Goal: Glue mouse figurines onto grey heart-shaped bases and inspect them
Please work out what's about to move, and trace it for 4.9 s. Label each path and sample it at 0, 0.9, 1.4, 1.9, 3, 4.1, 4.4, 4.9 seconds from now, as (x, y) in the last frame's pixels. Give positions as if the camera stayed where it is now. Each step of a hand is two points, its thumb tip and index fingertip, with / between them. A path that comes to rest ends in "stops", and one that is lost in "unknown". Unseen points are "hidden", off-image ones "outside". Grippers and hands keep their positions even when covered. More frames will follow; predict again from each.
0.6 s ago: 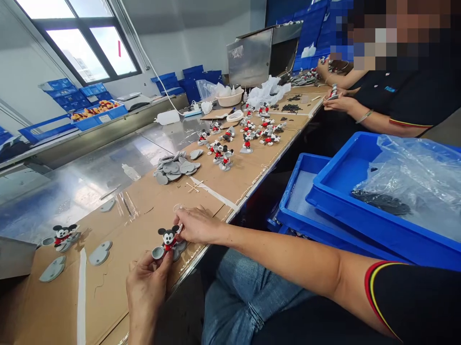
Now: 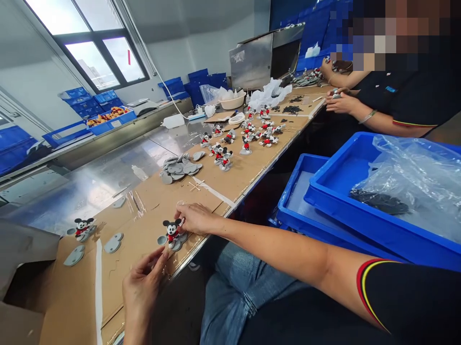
left hand: (168, 251)/(162, 248) (175, 241)/(170, 245) stops

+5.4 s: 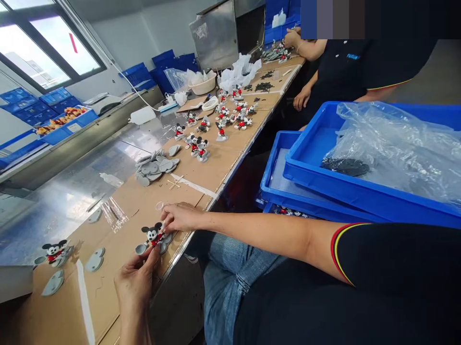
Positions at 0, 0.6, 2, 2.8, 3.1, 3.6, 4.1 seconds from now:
right hand: (163, 234)/(162, 223) (165, 230)/(162, 223) (163, 232)/(159, 223) (163, 232)/(161, 225) (163, 231)/(161, 225) (151, 240)/(146, 230) (158, 239)/(146, 226)

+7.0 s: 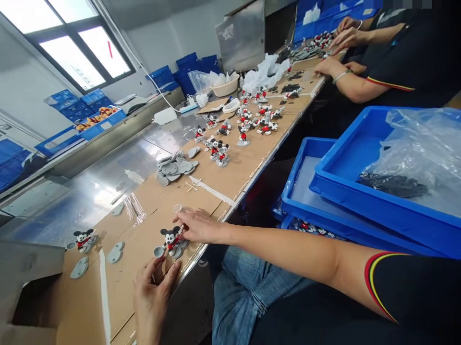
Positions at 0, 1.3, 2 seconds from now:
left hand: (177, 262)/(165, 256) (173, 259)/(172, 255) (173, 253)/(175, 253)

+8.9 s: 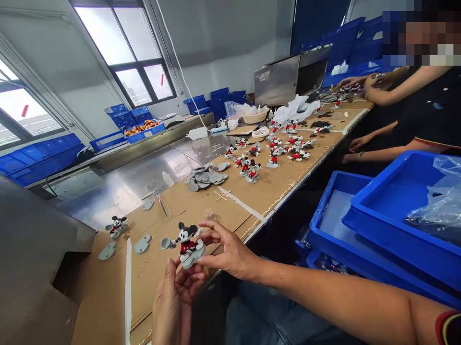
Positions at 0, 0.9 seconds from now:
Mickey Mouse figurine on grey heart-shaped base: (187, 245) (187, 257)
left hand: (177, 254)/(185, 253) (187, 254)/(182, 253)
right hand: (198, 264)/(197, 226) (203, 245)/(198, 238)

